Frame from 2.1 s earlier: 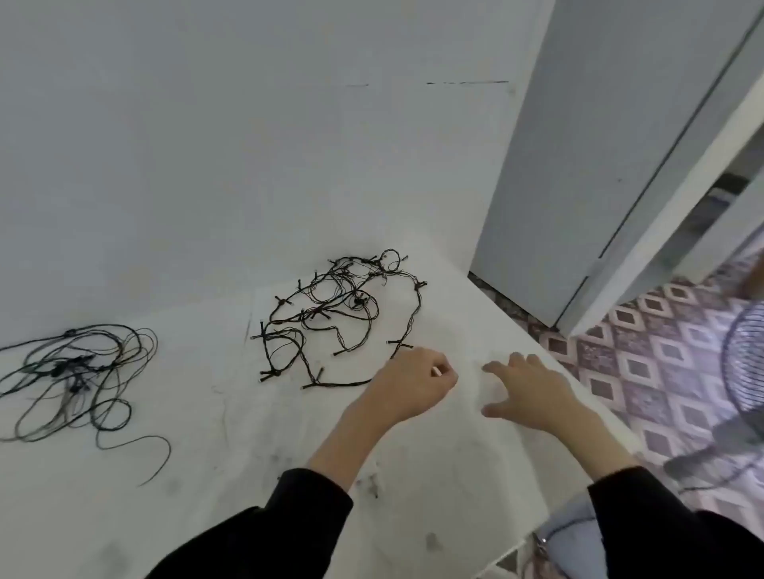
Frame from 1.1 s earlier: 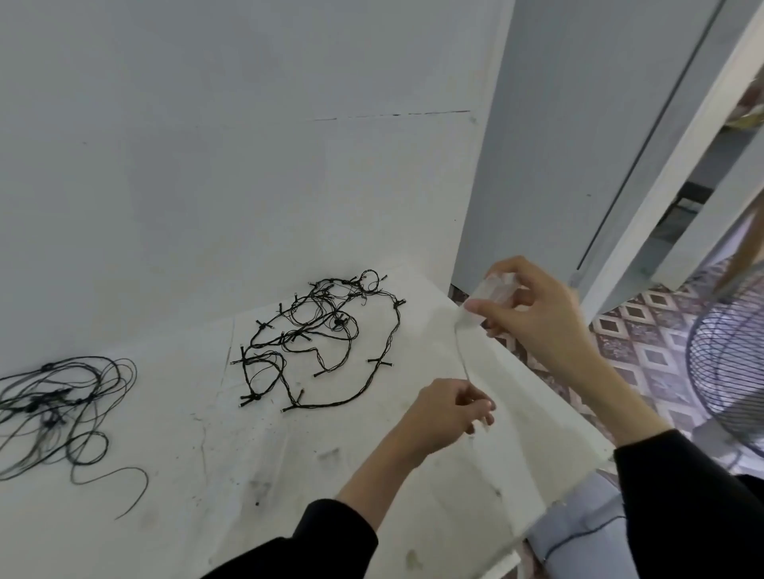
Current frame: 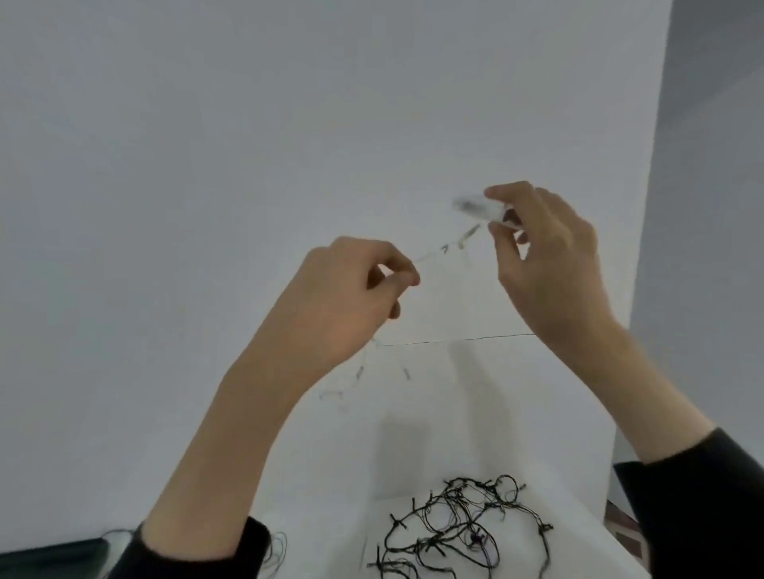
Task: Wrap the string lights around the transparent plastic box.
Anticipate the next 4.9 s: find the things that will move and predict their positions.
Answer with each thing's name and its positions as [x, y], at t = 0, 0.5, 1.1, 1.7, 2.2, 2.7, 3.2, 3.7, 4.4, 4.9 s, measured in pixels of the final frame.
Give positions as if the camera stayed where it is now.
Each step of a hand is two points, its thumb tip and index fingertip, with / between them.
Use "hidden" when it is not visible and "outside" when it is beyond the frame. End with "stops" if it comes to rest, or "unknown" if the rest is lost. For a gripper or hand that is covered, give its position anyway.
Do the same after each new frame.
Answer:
clear battery box with string lights: [481, 208] [380, 305] [384, 293] [392, 345] [397, 326] [397, 315] [401, 342] [391, 428] [389, 373] [390, 364]
left hand: [411, 267]/[425, 283] [344, 290]/[360, 305] [381, 336]/[395, 321] [384, 297]/[388, 299] [387, 341]/[400, 348] [396, 355]/[416, 356] [387, 361]/[393, 364] [392, 399]/[396, 400] [379, 393]/[392, 397] [392, 418]/[403, 412]
right hand: [504, 225]/[495, 198] [386, 329]/[389, 298] [405, 305]/[373, 260] [408, 334]/[387, 322] [420, 328]/[400, 313] [410, 311]/[400, 292] [413, 341]/[390, 323] [406, 414]/[388, 409] [417, 379]/[395, 362] [402, 369]/[398, 350]

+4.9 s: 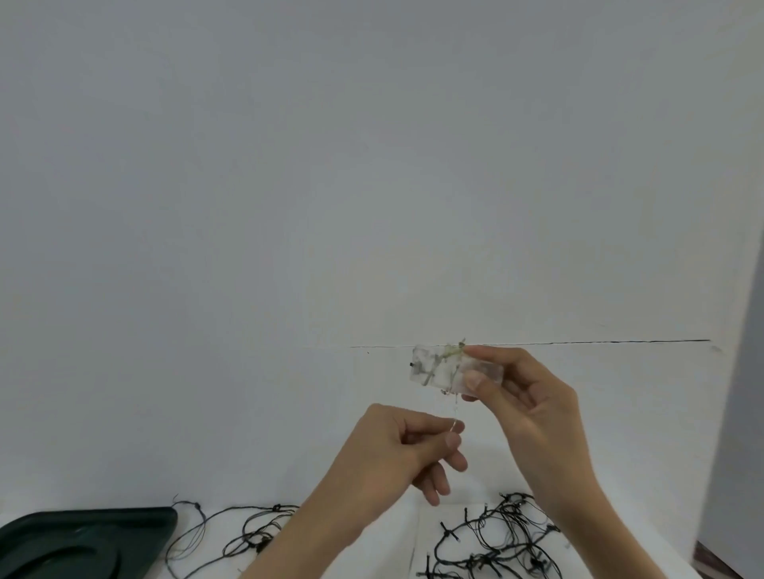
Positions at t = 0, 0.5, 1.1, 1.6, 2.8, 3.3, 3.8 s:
clear battery box with string lights: [455, 370] [460, 394] [443, 412] [438, 418] [430, 463] [369, 496] outside
left hand: [456, 431]/[468, 425] [448, 403]/[451, 410] [469, 403]/[456, 371] [457, 402]/[464, 367] [439, 437]/[446, 422] [373, 457]/[387, 452] [240, 538]/[261, 528]
right hand: [468, 377]/[465, 356] [465, 393]/[456, 375] [454, 409]/[446, 387] [448, 432]/[439, 401] [440, 475]/[425, 431] [373, 512]/[365, 465] outside

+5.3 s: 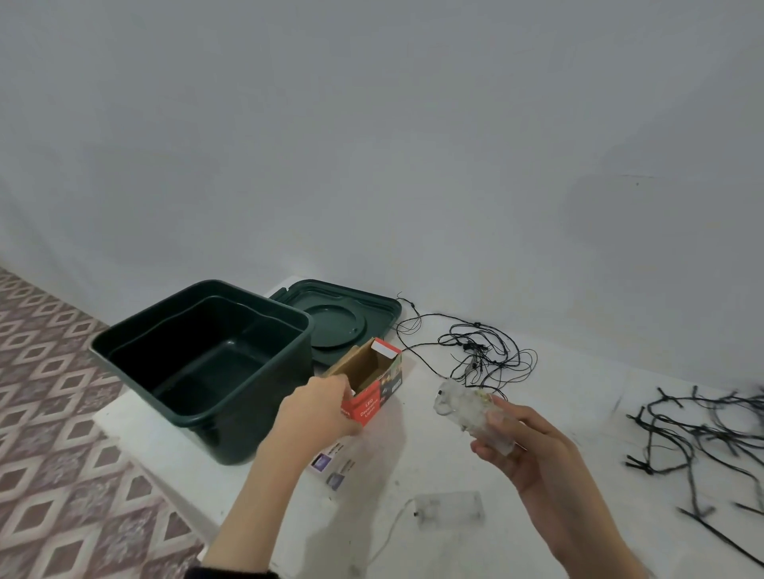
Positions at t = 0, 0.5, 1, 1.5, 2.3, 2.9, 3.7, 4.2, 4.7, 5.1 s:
clear battery box with string lights: [475, 417] [487, 411] [616, 348] outside outside [731, 360] [713, 368] [706, 362] [696, 363] [719, 362]
clear plastic packet with purple label: hidden hidden [535, 376] [660, 361] [719, 371] [717, 358] [707, 358] [697, 354] [693, 354] [723, 352]
left hand: [365, 422]/[354, 391] [366, 391]/[360, 396] [534, 334]/[544, 343] [679, 338]/[676, 326] [724, 311]/[728, 316] [714, 307]/[718, 313] [702, 301]/[732, 306] [713, 296]/[701, 307] [688, 291]/[711, 299] [711, 292]/[732, 307]
right hand: [490, 427]/[478, 419] [507, 422]/[489, 406] [640, 358]/[610, 333] outside outside outside/[763, 343] outside outside/[760, 356] outside outside

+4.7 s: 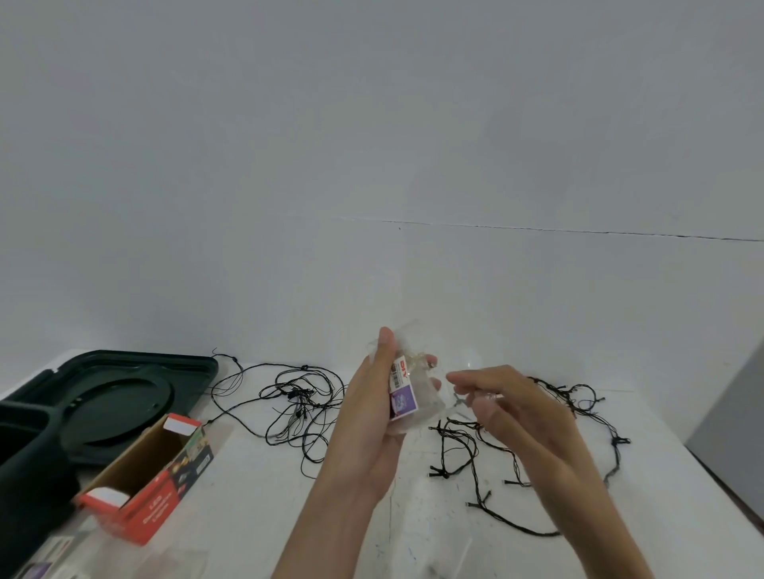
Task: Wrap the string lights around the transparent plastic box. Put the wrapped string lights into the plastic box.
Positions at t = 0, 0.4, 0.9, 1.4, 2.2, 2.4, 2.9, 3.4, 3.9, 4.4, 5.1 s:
clear battery box with string lights: [414, 390] [429, 384] [429, 369] [421, 357] [407, 364] [411, 381] [402, 412] [311, 455] [243, 480] [247, 491] [247, 491]
clear plastic packet with purple label: [412, 382] [426, 377] [426, 364] [419, 351] [407, 362] [412, 380] [402, 411] [314, 453] [246, 477] [248, 488] [248, 488]
left hand: [395, 330]/[424, 330] [412, 328]/[438, 335] [418, 320]/[431, 322] [401, 312]/[416, 315] [395, 341]/[390, 338] [431, 394]/[390, 308] [410, 448]/[397, 379] [332, 472]/[312, 419] [264, 483]/[232, 450] [461, 531]/[459, 500] [408, 550]/[433, 516]
right hand: [471, 405]/[444, 386] [459, 389]/[463, 357] [461, 376]/[456, 344] [445, 403]/[477, 303] [396, 404]/[448, 313] [432, 424]/[464, 316] [411, 449]/[410, 391] [368, 506]/[375, 402] [358, 537]/[352, 490] [483, 540]/[480, 504] outside/[508, 546]

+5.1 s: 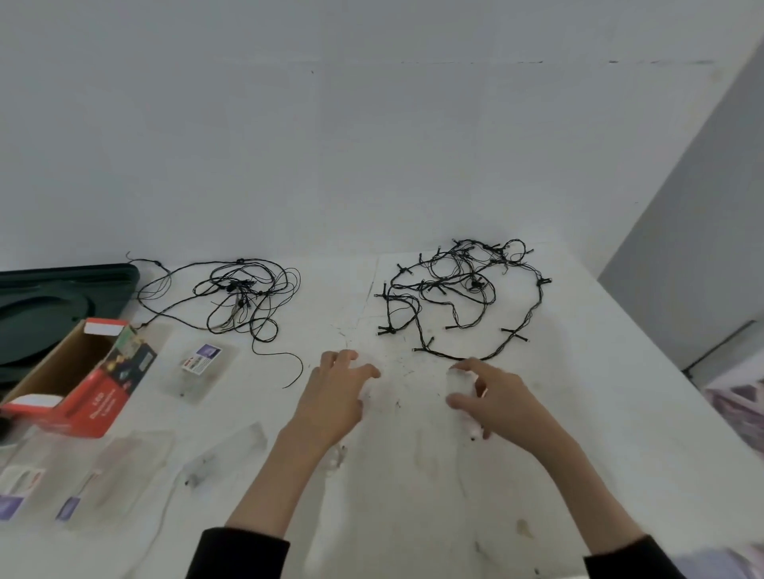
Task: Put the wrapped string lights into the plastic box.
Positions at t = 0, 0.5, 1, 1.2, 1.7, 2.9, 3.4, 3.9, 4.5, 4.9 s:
clear battery box with string lights: [464, 400] [489, 319] [503, 369] [499, 378] [507, 318] [512, 332] [499, 255] outside outside hidden
left hand: [362, 391]/[383, 362] [444, 372]/[451, 367] [449, 358]/[460, 357] [440, 357]/[451, 356] [516, 399]/[523, 386] [457, 348]/[472, 353] [478, 331]/[497, 330] [446, 222]/[466, 239] outside outside
right hand: [449, 395]/[447, 369] [458, 322]/[493, 306] [514, 366]/[504, 347] [506, 377]/[503, 357] [503, 323]/[506, 307] [522, 326]/[493, 317] [509, 267]/[516, 256] [598, 27]/outside [500, 6]/outside outside

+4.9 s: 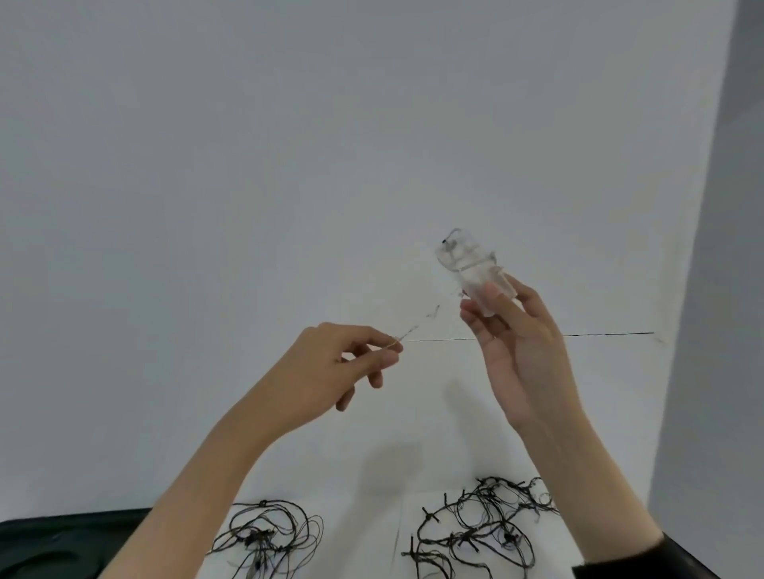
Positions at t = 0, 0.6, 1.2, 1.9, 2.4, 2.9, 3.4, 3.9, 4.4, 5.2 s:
clear battery box with string lights: [475, 271] [411, 363] [446, 258] [421, 324] [411, 339] [440, 313] [406, 394] [411, 360] [420, 375] [403, 499]
left hand: [396, 349]/[407, 350] [393, 275]/[396, 287] [386, 333]/[404, 340] [353, 305]/[362, 312] [380, 333]/[383, 347] [408, 380]/[423, 372] [384, 331]/[390, 340] [398, 392]/[412, 385] [412, 430]/[424, 416] [373, 497]/[387, 489]
right hand: [487, 289]/[490, 277] [424, 370]/[414, 351] [458, 276]/[466, 260] [431, 334]/[422, 316] [437, 357]/[427, 328] [447, 326]/[456, 309] [413, 404]/[406, 383] [427, 371]/[422, 356] [428, 386]/[422, 369] [425, 523]/[412, 493]

